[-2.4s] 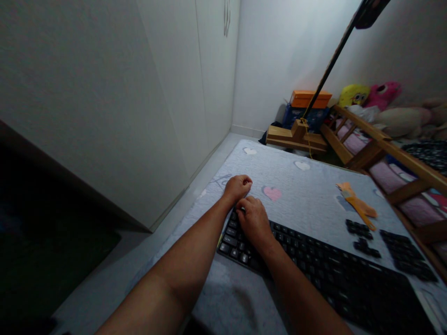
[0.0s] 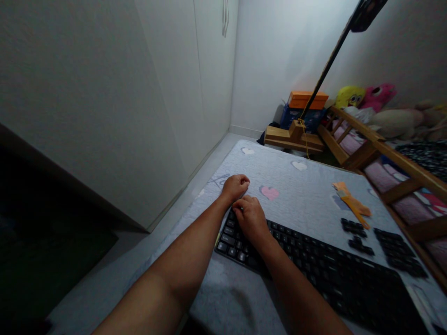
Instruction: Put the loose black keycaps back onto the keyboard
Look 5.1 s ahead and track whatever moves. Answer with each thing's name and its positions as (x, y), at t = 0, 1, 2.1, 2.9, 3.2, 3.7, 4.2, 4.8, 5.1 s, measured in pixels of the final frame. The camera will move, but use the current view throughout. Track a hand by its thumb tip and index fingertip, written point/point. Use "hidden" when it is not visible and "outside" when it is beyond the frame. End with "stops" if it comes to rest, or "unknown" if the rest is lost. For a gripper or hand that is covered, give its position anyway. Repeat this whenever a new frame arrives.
right hand: (235, 207)/(232, 209) (237, 207)/(235, 209) (236, 207)/(234, 209) (258, 211)/(254, 212) (304, 237)/(299, 241) (391, 271)/(382, 267) (402, 284)/(387, 273) (399, 283)/(385, 275) (393, 281)/(381, 275)

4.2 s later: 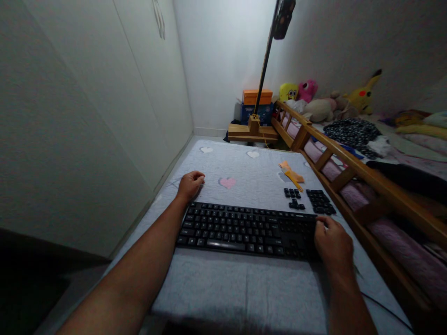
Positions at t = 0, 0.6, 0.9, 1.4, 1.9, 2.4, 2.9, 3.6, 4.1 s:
right hand: (319, 222)/(314, 219) (318, 222)/(313, 220) (315, 222)/(311, 221) (313, 222)/(308, 221) (315, 223)/(310, 219) (313, 223)/(310, 220) (315, 212)/(310, 210) (303, 205)/(300, 202) (305, 206)/(304, 207)

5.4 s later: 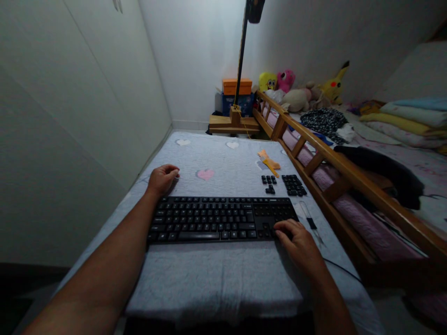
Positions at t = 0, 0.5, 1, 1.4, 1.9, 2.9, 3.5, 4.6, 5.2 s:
black down-arrow keycap: (272, 192) (272, 192) (272, 192) (272, 192) (272, 192) (272, 192) (272, 191) (275, 214) (268, 230)
right hand: (278, 230)/(273, 231) (278, 231)/(273, 231) (276, 230)/(272, 234) (275, 229)/(273, 235) (275, 229)/(273, 236) (281, 191)/(278, 193) (273, 190)/(275, 191) (276, 216)/(274, 217) (271, 232)/(268, 234)

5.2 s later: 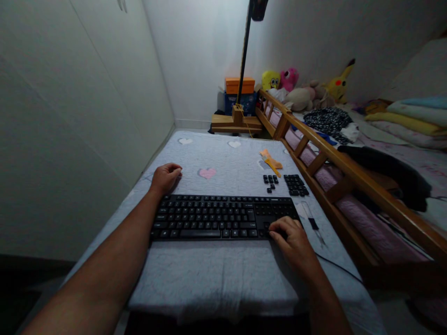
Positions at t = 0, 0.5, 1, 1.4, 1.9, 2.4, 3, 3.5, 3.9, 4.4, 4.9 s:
right hand: (273, 232)/(269, 234) (272, 230)/(268, 231) (272, 231)/(268, 232) (270, 229)/(267, 233) (270, 229)/(268, 234) (270, 229)/(267, 234) (270, 229)/(267, 234) (270, 229)/(266, 234) (271, 230)/(267, 230) (286, 196)/(284, 198) (274, 191)/(271, 190)

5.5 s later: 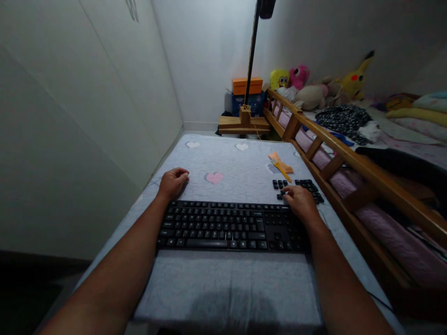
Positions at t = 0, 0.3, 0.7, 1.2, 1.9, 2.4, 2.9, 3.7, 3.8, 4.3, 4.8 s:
black left-arrow keycap: (279, 196) (279, 197) (279, 197) (277, 220) (272, 244) stops
right hand: (286, 195)/(281, 191) (281, 197)/(278, 194) (281, 196)/(278, 195) (280, 221)/(275, 218) (277, 245)/(270, 241) (275, 243)/(269, 242) (275, 241)/(272, 246) stops

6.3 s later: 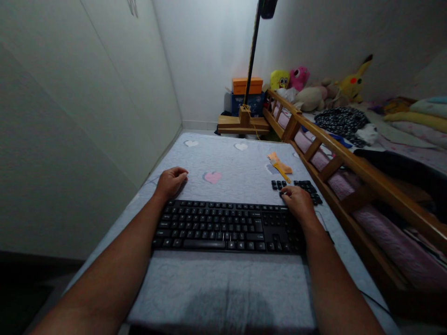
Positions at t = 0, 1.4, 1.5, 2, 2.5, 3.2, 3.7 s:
black up-arrow keycap: (281, 194) (277, 233) (276, 235) stops
right hand: (284, 195)/(281, 192) (280, 234)/(274, 235) (278, 236)/(273, 237) stops

